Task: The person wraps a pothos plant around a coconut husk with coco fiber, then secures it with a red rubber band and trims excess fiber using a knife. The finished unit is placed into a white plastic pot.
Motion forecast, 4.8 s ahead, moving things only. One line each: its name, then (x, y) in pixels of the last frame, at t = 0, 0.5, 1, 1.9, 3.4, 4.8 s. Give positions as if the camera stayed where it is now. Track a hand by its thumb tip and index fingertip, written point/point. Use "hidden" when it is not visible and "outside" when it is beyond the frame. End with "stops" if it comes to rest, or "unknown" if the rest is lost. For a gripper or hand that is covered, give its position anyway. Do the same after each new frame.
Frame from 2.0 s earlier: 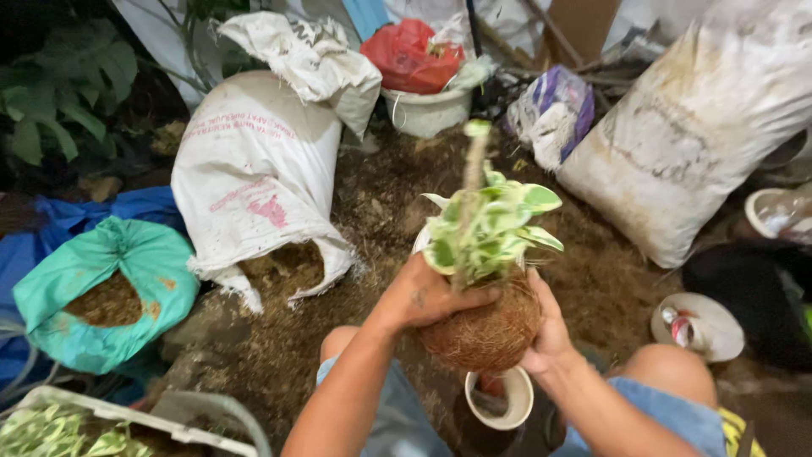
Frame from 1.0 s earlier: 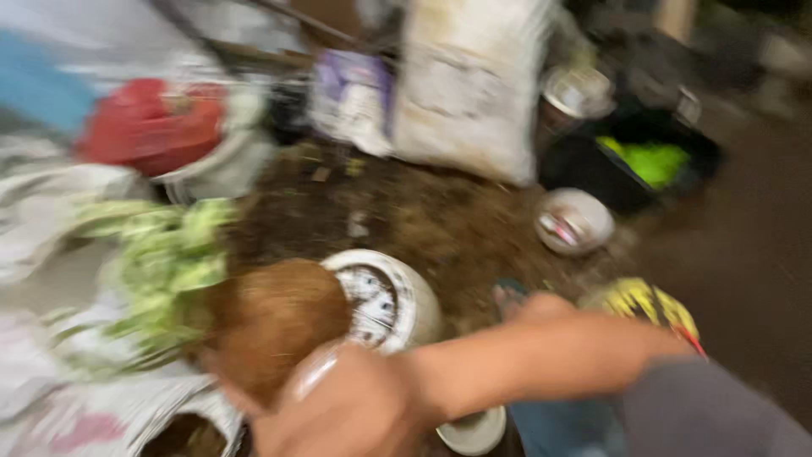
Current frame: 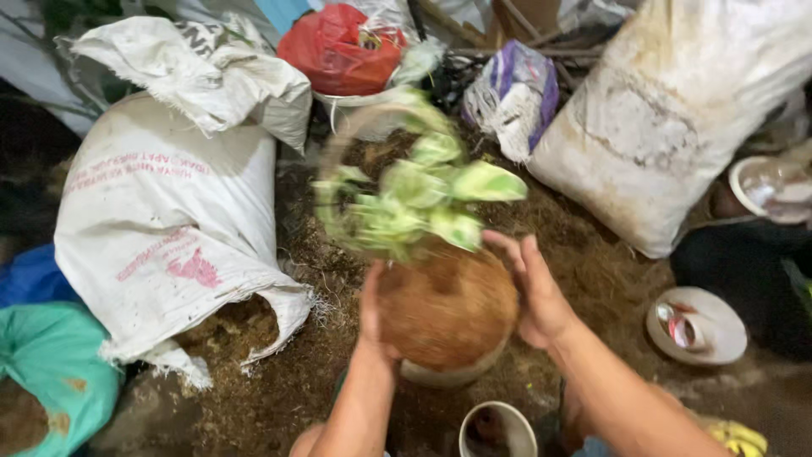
pothos plant in coco fiber ball with hoop: (441, 277) (473, 249) (463, 266) (441, 258) (449, 245) (461, 249)
left hand: (379, 255)/(421, 246) (400, 250)/(432, 229) (385, 244)/(430, 226) (369, 250)/(417, 229) (374, 259)/(423, 239) (377, 261)/(401, 232)
right hand: (530, 234)/(487, 233) (541, 226)/(508, 208) (526, 231)/(483, 216) (475, 284)/(482, 206) (464, 283)/(496, 217) (504, 256)/(501, 220)

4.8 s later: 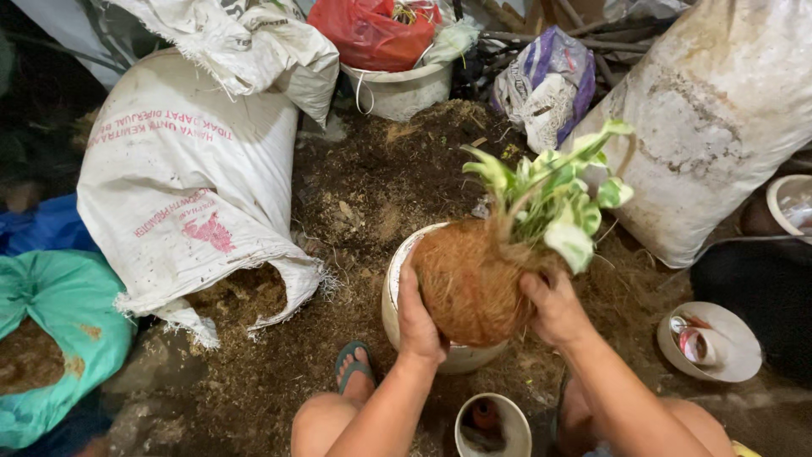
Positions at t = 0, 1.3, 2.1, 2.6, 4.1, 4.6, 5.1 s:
pothos plant in coco fiber ball with hoop: (486, 264) (488, 272) (500, 296) (495, 300) (461, 284) (465, 279) (465, 276)
left hand: (400, 266)/(426, 239) (394, 276)/(438, 254) (461, 326)/(445, 254) (467, 290)/(465, 285) (419, 271)/(449, 262) (416, 269)/(452, 258) (404, 268)/(451, 254)
right hand: (530, 278)/(527, 238) (525, 321)/(544, 251) (539, 304)/(521, 253) (527, 272)/(494, 266) (487, 319)/(522, 252) (511, 323)/(522, 260) (570, 274)/(536, 229)

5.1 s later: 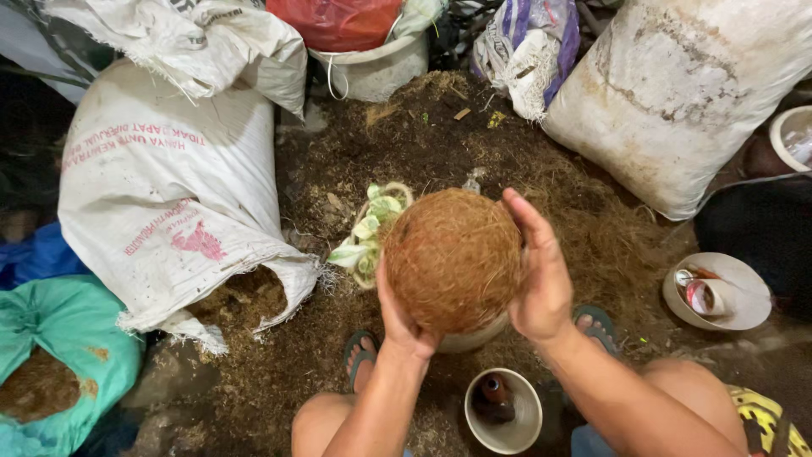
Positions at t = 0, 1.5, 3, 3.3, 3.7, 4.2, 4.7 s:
pothos plant in coco fiber ball with hoop: (444, 256) (471, 257) (506, 281) (496, 284) (492, 287) (476, 278) (469, 264)
left hand: (381, 256)/(431, 235) (425, 305)/(416, 235) (454, 340)/(425, 241) (467, 329)/(426, 246) (478, 320)/(432, 253) (455, 286)/(438, 254) (408, 252)/(423, 242)
right hand: (547, 244)/(513, 200) (542, 250)/(491, 236) (542, 295)/(532, 250) (525, 303)/(510, 246) (510, 304)/(493, 256) (503, 267)/(486, 238) (514, 254)/(481, 235)

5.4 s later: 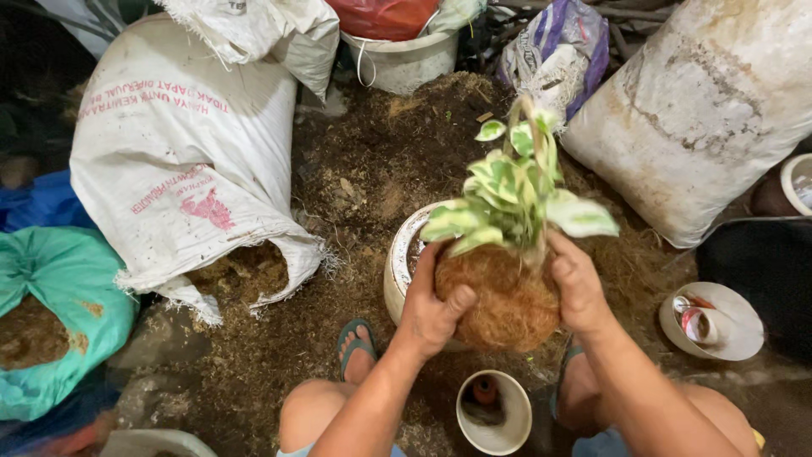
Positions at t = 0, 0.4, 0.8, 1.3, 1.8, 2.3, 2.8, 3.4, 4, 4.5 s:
pothos plant in coco fiber ball with hoop: (501, 267) (494, 275) (492, 288) (482, 297) (473, 298) (427, 269) (386, 248) (402, 310) (503, 426) (534, 381)
left hand: (465, 295)/(447, 237) (487, 295)/(456, 244) (485, 293)/(445, 257) (469, 285)/(465, 260) (468, 307)/(469, 276) (369, 248)/(413, 227) (313, 214)/(367, 190) (320, 304)/(381, 239) (481, 407)/(486, 356) (573, 400)/(530, 317)
right hand: (561, 262)/(526, 228) (523, 264)/(509, 241) (512, 270)/(507, 243) (505, 314)/(500, 260) (502, 352)/(494, 273) (510, 281)/(482, 286) (526, 261)/(507, 238) (613, 331)/(569, 270) outside/(549, 359) (576, 405)/(530, 324)

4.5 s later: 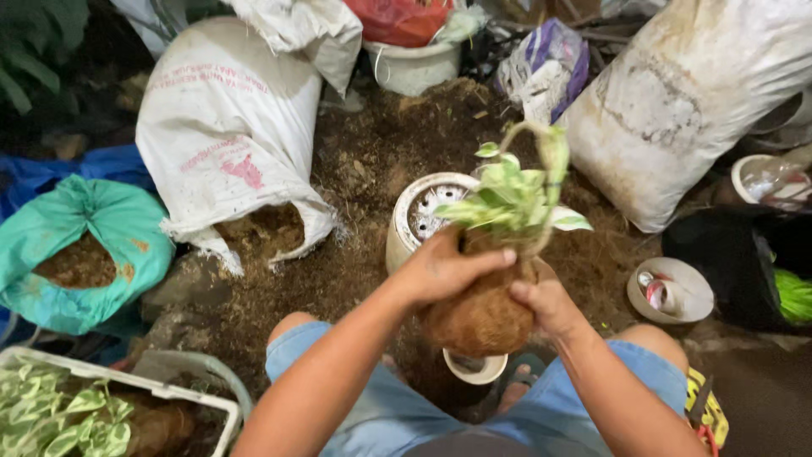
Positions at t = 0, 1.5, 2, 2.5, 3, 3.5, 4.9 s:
pothos plant in coco fiber ball with hoop: (488, 273) (469, 289) (463, 283) (438, 292) (425, 300) (390, 243) (374, 238)
left hand: (507, 260)/(486, 226) (468, 319)/(448, 256) (463, 310)/(449, 265) (446, 314)/(437, 290) (434, 317)/(433, 278) (351, 238)/(382, 209) (351, 236)/(358, 202)
right hand: (517, 284)/(492, 248) (470, 307)/(459, 265) (465, 323)/(469, 252) (441, 339)/(439, 250) (444, 344)/(444, 266) (525, 210)/(471, 217) (599, 162)/(589, 151)

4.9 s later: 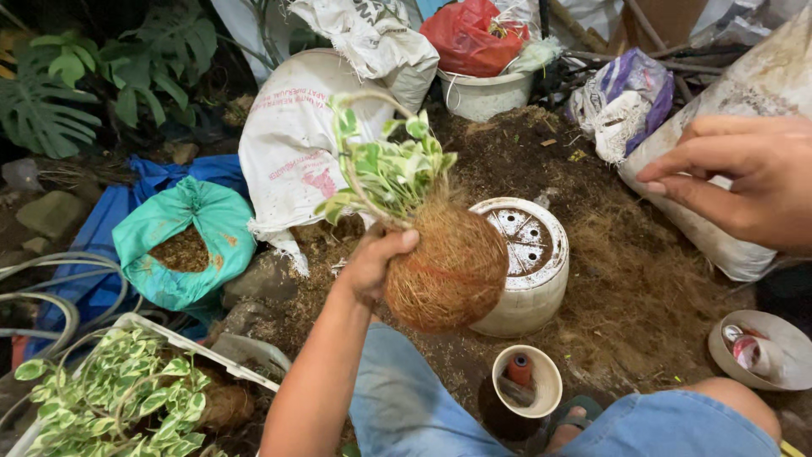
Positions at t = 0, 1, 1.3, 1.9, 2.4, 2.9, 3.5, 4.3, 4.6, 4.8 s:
pothos plant in coco fiber ball with hoop: (431, 244) (476, 282) (454, 227) (473, 269) (460, 236) (488, 275) (458, 238) (457, 238) (477, 302) (457, 305)
left hand: (411, 238)/(419, 209) (424, 271)/(485, 220) (432, 227)/(441, 200) (462, 283)/(470, 248) (458, 254)/(447, 226) (487, 291)/(477, 258) (463, 251)/(458, 234) (464, 248)/(450, 232) (464, 310)/(474, 288) (428, 289)/(461, 272)
right hand: (670, 184)/(658, 173) (504, 264)/(496, 258) (481, 344)/(480, 338) (523, 191)/(515, 184) (458, 346)/(457, 342) (528, 195)/(522, 190) (516, 357)/(507, 352) (481, 399)/(474, 391) (550, 249)/(543, 247) (493, 299)/(489, 291)

